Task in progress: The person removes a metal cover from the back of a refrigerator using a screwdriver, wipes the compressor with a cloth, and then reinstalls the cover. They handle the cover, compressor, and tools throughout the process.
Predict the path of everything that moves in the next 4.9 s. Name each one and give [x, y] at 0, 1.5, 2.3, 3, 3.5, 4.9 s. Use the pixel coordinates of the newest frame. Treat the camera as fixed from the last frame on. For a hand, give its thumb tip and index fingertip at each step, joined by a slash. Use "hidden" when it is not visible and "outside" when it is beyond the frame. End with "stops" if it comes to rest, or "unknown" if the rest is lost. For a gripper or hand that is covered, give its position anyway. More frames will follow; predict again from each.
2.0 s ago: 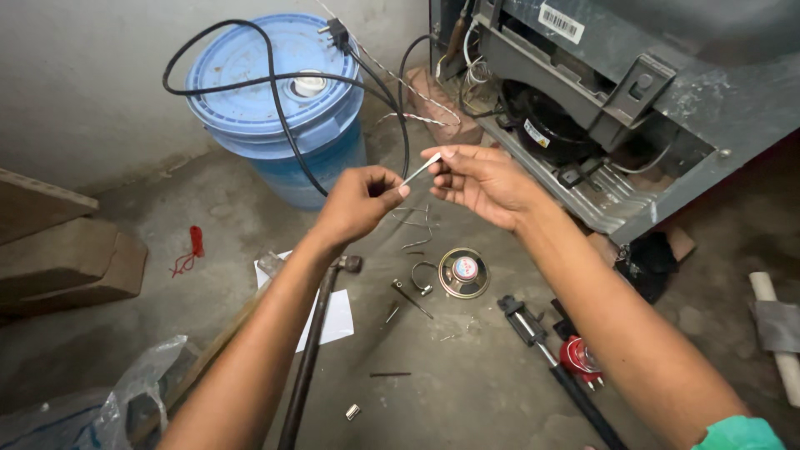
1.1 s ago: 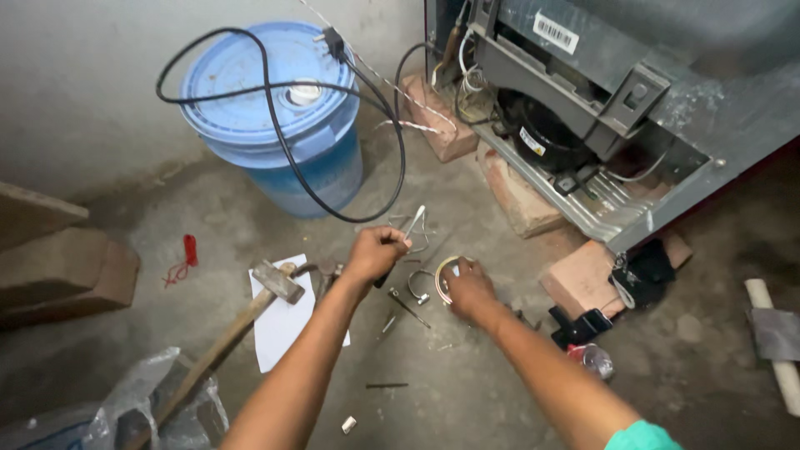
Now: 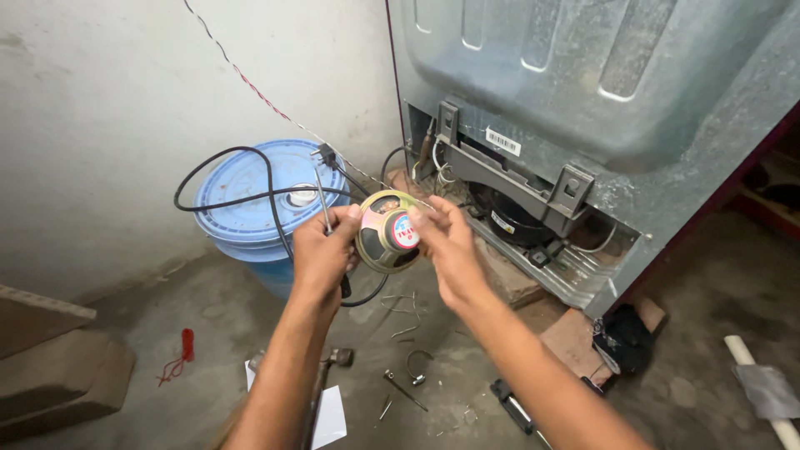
black-handled screwdriver: [331, 234] [354, 248] [337, 274] [363, 289] [372, 294] [423, 358]
small round speaker: [391, 231] [408, 219] [401, 250] [500, 222] [516, 226] [518, 220]
left hand: [357, 210]/[366, 218] [404, 242]/[385, 200] [363, 245]/[376, 239] [391, 271]/[401, 268] [399, 279]/[409, 277] [407, 351]/[410, 349]
right hand: [419, 211]/[428, 195] [443, 197]/[408, 191] [421, 254]/[420, 236] [512, 235]/[518, 229] [523, 228]/[546, 217] [435, 315]/[431, 322]

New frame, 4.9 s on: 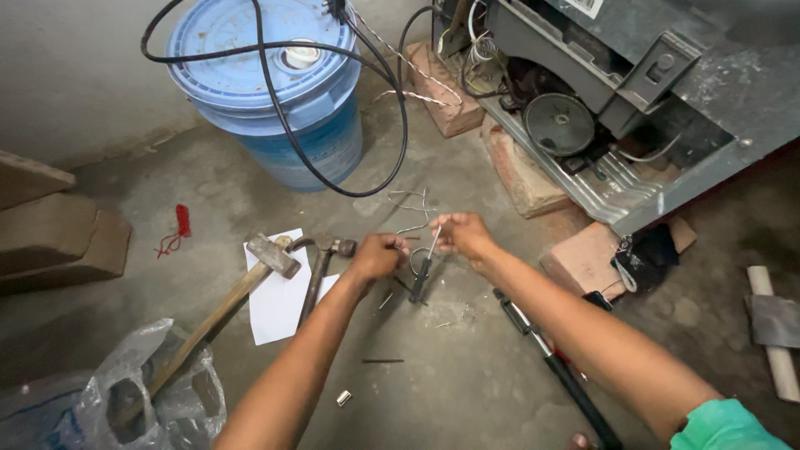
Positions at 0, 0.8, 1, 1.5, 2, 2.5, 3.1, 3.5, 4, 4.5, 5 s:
claw hammer with dark handle: [310, 297] [310, 297] [310, 297] [310, 297] [315, 268] [325, 304] [342, 297] [359, 285] [375, 272] [367, 277] [334, 266]
wooden-handled sledgehammer: [235, 297] [235, 297] [235, 297] [235, 297] [235, 297] [235, 297] [222, 297] [233, 289] [232, 286] [252, 290] [213, 304]
white paper sheet: [282, 297] [282, 297] [282, 297] [282, 297] [282, 297] [282, 297] [282, 297] [282, 297] [293, 278] [299, 280] [241, 289]
left hand: [407, 253]/[410, 252] [402, 246]/[407, 237] [412, 261]/[417, 241] [377, 248]/[383, 240] [320, 285]/[311, 271] [332, 270]/[320, 276] [258, 268]/[249, 260] [247, 283]/[237, 278] [252, 275]/[242, 274] [269, 287]/[258, 282] [282, 208]/[302, 213]
right hand: [440, 219]/[435, 226] [442, 245]/[436, 241] [460, 245]/[449, 234] [453, 250]/[440, 244] [404, 256]/[396, 250] [333, 305]/[337, 293] [329, 301]/[333, 305] [350, 298]/[361, 299] [357, 280]/[362, 275] [348, 291]/[356, 288] [337, 300]/[341, 286]

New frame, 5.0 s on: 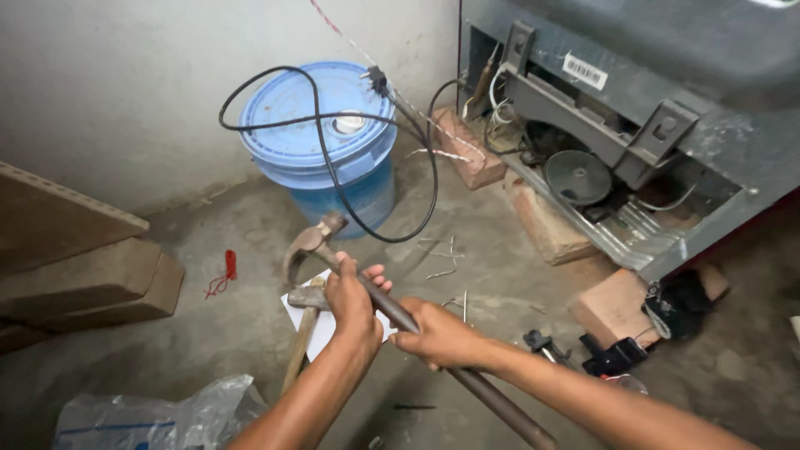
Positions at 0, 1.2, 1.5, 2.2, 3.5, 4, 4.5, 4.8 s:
claw hammer with dark handle: [388, 306] [419, 198] [425, 187] [432, 193] [445, 159] [442, 180] [448, 185] [446, 237]
left hand: [340, 254]/[355, 259] [432, 167]/[439, 196] [430, 172]/[442, 198] [429, 187]/[442, 207] unknown
right hand: [391, 338]/[394, 326] [493, 114]/[471, 91] [493, 121]/[471, 94] [499, 133]/[479, 111] [490, 149]/[470, 133] [484, 173]/[467, 160] [515, 165]/[494, 154] [552, 187]/[524, 174]

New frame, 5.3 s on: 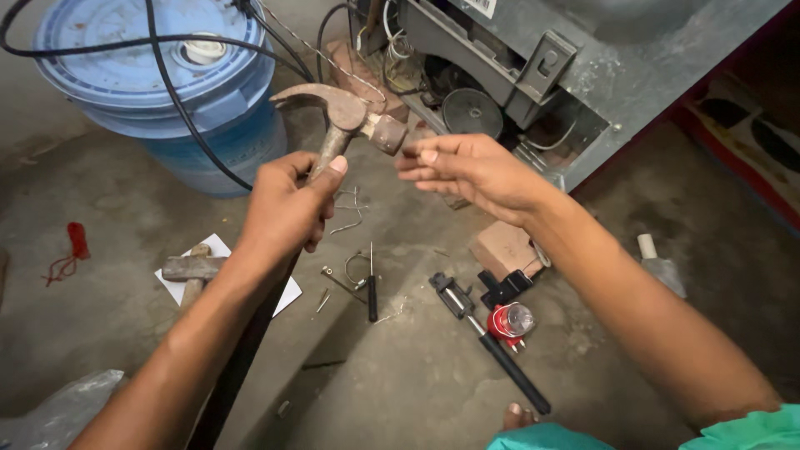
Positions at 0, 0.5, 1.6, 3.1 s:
claw hammer with dark handle: [306, 200] [305, 192] [310, 209] [362, 190]
black and silver selfie stick: [485, 337] [486, 329] [377, 276] [365, 235]
left hand: [342, 162]/[332, 191] [339, 166]/[330, 191] [343, 177]/[336, 202] [369, 193]/[362, 142]
right hand: [428, 159]/[406, 153] [454, 294]/[446, 262] [395, 190]/[378, 180] [394, 144]/[383, 147]

